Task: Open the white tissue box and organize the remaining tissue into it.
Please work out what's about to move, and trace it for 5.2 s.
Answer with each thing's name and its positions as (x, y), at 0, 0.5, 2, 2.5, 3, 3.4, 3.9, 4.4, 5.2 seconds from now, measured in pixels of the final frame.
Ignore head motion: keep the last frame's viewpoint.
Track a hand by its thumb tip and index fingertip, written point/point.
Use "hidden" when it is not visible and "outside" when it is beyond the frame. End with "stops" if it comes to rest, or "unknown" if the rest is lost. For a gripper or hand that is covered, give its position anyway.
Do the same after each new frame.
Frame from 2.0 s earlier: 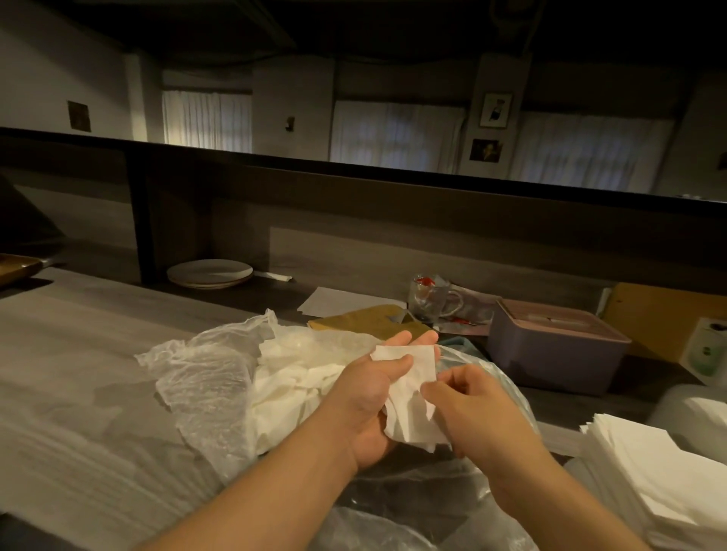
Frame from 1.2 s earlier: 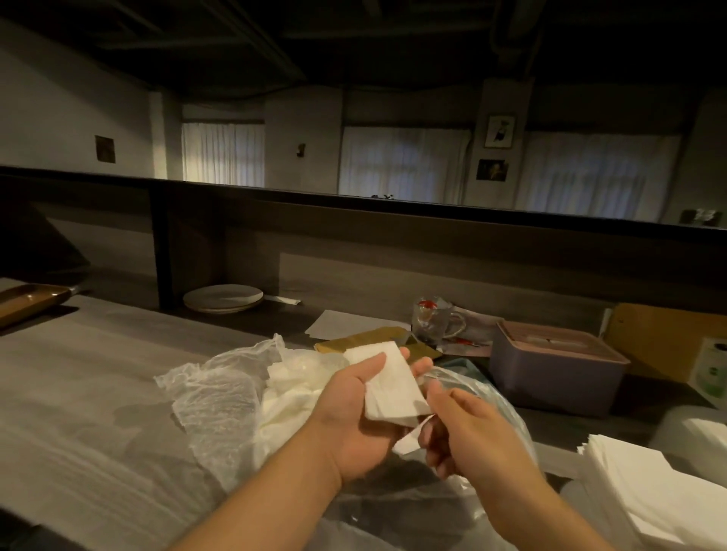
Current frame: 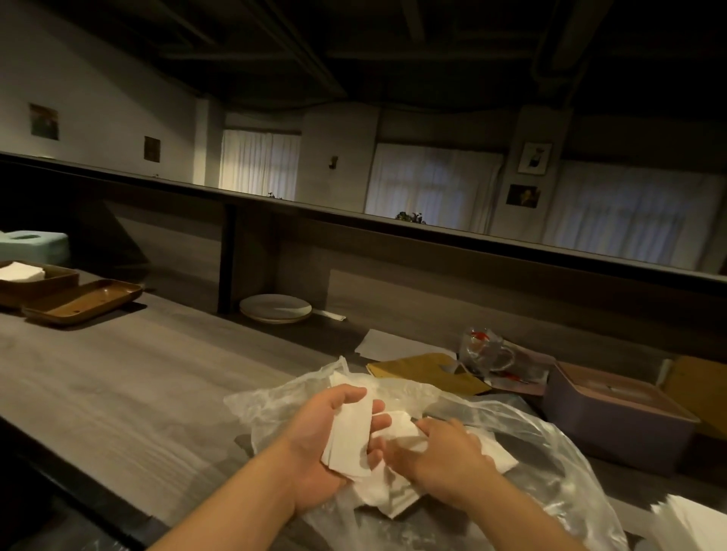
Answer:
stack of folded white tissues: (350, 427) (362, 407) (414, 405) (410, 400) (417, 408) (419, 408) (426, 408) (458, 452) (426, 417)
clear plastic bag of loose tissues: (420, 471) (437, 483) (456, 468) (463, 492) stops
single white tissue: hidden hidden hidden hidden (474, 484) (487, 466) (496, 447) (463, 453) hidden
left hand: (368, 398)/(387, 413) (380, 378)/(399, 393) (420, 371)/(441, 380) (409, 364)/(437, 374) (421, 373)/(444, 383) (425, 374)/(448, 384) (440, 378)/(456, 388) (499, 427)/(523, 440) (435, 382)/(457, 392)
right hand: (376, 445)/(404, 435) (415, 477)/(433, 446) (503, 420)/(493, 414) (519, 440)/(511, 432) (463, 499)/(464, 459) (494, 461)/(470, 442) (498, 410)/(485, 411) (475, 408)/(472, 399) (470, 500)/(464, 471)

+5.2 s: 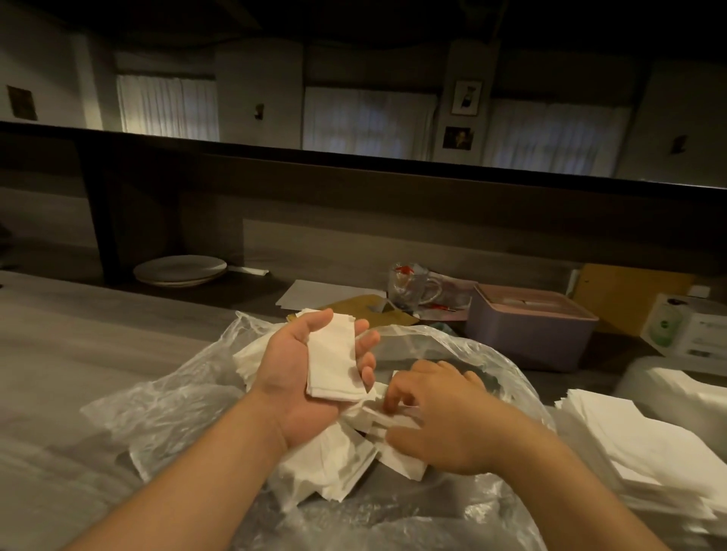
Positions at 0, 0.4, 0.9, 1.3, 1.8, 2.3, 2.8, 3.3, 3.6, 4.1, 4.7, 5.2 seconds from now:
stack of folded white tissues: (334, 358) (334, 359) (356, 388) (364, 392) (367, 392) (366, 397) (313, 334) (316, 344) (317, 344) (315, 342) (320, 345) (343, 368)
single white tissue: (395, 427) (404, 414) (365, 399) (366, 392) (368, 392) hidden hidden hidden hidden hidden hidden hidden
single white tissue: hidden hidden hidden hidden hidden hidden hidden hidden hidden (389, 392) (394, 429) (369, 397)
left hand: (338, 319)/(369, 326) (339, 320)/(369, 329) (372, 319)/(412, 358) (398, 379)/(421, 382) (401, 389)/(425, 378) (400, 388)/(421, 388) (313, 297)/(349, 299) (315, 305)/(352, 306) (319, 307)/(352, 309) (316, 306)/(350, 306) (319, 308)/(355, 312) (369, 326)/(402, 355)
right hand: (382, 433)/(379, 405) (410, 385)/(402, 393) (393, 350)/(384, 357) (385, 346)/(384, 327) (386, 344)/(388, 345) (389, 347)/(373, 332) (355, 406)/(363, 391) (334, 431)/(357, 379) (336, 411)/(351, 365) (353, 391)/(367, 375) (386, 401)/(382, 403) (385, 346)/(377, 344)

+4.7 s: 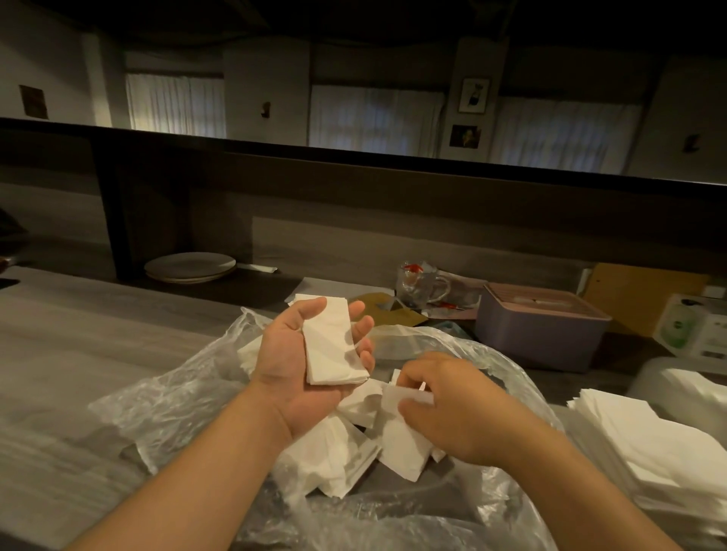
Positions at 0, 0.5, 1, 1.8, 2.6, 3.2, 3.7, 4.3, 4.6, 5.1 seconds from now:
stack of folded white tissues: (332, 342) (355, 365) (376, 393) (322, 337) (335, 344) (335, 345) (353, 372) (358, 359) (333, 347) (334, 347)
single white tissue: (406, 426) (383, 393) (379, 393) hidden hidden hidden hidden hidden hidden hidden
single white tissue: hidden hidden hidden (331, 453) (344, 435) (390, 431) (387, 387) (360, 361) hidden hidden
single white tissue: hidden hidden hidden hidden hidden hidden hidden hidden (342, 464) (344, 431)
left hand: (332, 305)/(367, 309) (382, 323)/(414, 352) (416, 384)/(437, 383) (327, 304)/(360, 302) (344, 312)/(374, 314) (345, 313)/(374, 315) (387, 325)/(417, 348) (376, 322)/(411, 333) (340, 310)/(369, 314) (344, 311)/(370, 317)
right hand: (398, 398)/(394, 400) (398, 343)/(391, 340) (396, 339)/(388, 323) (355, 461)/(345, 428) (391, 387)/(387, 388) (396, 393)/(390, 391) (404, 341)/(395, 341) (412, 329)/(408, 316) (374, 491)/(340, 419) (352, 416)/(342, 417)

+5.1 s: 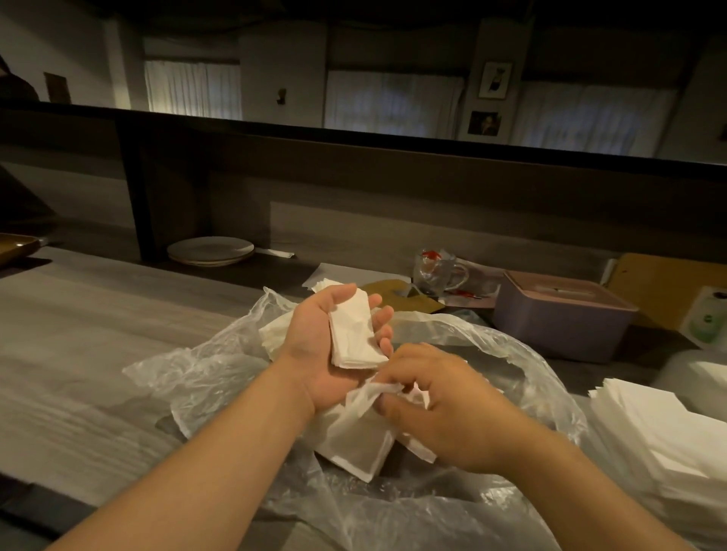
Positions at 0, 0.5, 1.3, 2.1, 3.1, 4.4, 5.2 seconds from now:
stack of folded white tissues: (353, 328) (379, 364) (360, 335) (361, 336) (380, 358) (358, 333) (372, 353)
single white tissue: (363, 409) (393, 361) hidden hidden hidden hidden hidden
single white tissue: hidden hidden (348, 437) (342, 438) (390, 363) hidden hidden
single white tissue: hidden hidden hidden hidden hidden (343, 437) (399, 368)
left hand: (365, 293)/(389, 300) (401, 291)/(447, 339) (373, 297)/(397, 309) (375, 300)/(396, 311) (399, 282)/(437, 337) (381, 308)/(390, 314) (392, 295)/(438, 334)
right hand: (372, 396)/(362, 396) (424, 323)/(417, 330) (369, 438)/(356, 421) (369, 426)/(351, 418) (424, 326)/(415, 331) (361, 425)/(339, 416) (423, 327)/(413, 327)

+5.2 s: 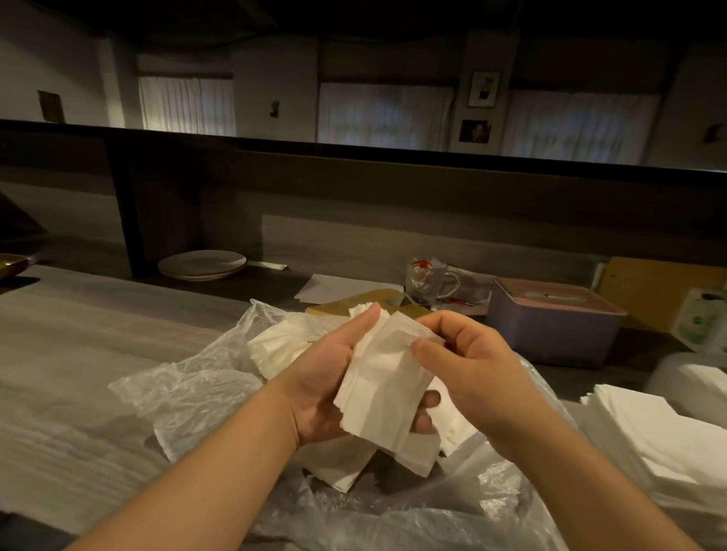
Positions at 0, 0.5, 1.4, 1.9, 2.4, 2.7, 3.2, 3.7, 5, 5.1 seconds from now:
stack of folded white tissues: (361, 366) (380, 371) (347, 345) (347, 346) (343, 342) (341, 343) (355, 365) (376, 379) (347, 347) (347, 347)
single white tissue: hidden hidden (339, 454) (336, 457) (335, 464) (318, 463) (392, 370) (379, 380) hidden hidden
left hand: (380, 307)/(427, 345) (415, 354)/(432, 339) (364, 315)/(378, 319) (366, 317)/(381, 324) (361, 314)/(378, 322) (356, 311)/(370, 319) (388, 316)/(421, 338) (415, 359)/(427, 344) (364, 309)/(371, 310) (363, 310)/(371, 313)
right hand: (411, 339)/(402, 338) (355, 449)/(388, 288) (371, 449)/(336, 422) (358, 438)/(340, 432) (355, 446)/(330, 430) (328, 451)/(317, 435) (419, 322)/(410, 328) (385, 353)/(387, 323) (384, 422)/(400, 376) (384, 439)/(405, 369)

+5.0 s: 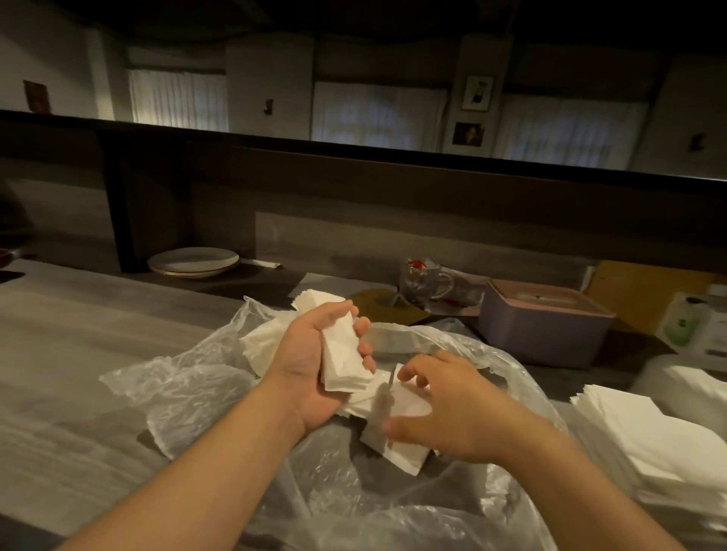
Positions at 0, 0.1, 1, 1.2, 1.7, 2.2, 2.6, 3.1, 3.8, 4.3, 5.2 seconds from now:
stack of folded white tissues: (341, 347) (341, 347) (345, 346) (349, 348) (376, 378) (354, 351) (349, 349) (348, 348) (348, 348) (349, 348) (360, 359)
single white tissue: (406, 420) (406, 418) (414, 395) (408, 403) (385, 376) hidden hidden hidden hidden hidden hidden
single white tissue: hidden hidden hidden hidden hidden (421, 416) (412, 415) (408, 407) (410, 411) (410, 411) (421, 392)
left hand: (358, 309)/(365, 309) (358, 310)/(365, 312) (366, 313)/(374, 317) (372, 316)/(384, 321) (399, 314)/(433, 349) (372, 314)/(395, 319) (362, 313)/(378, 318) (361, 315)/(376, 319) (364, 314)/(378, 319) (364, 315)/(377, 319) (380, 324)/(395, 325)
right hand: (377, 422)/(393, 376) (377, 439)/(398, 369) (399, 374)/(401, 351) (405, 373)/(388, 357) (394, 335)/(396, 307) (418, 356)/(420, 362) (422, 429)/(406, 391) (408, 370)/(411, 394) (428, 385)/(404, 391) (414, 381)/(406, 389) (427, 335)/(412, 345)

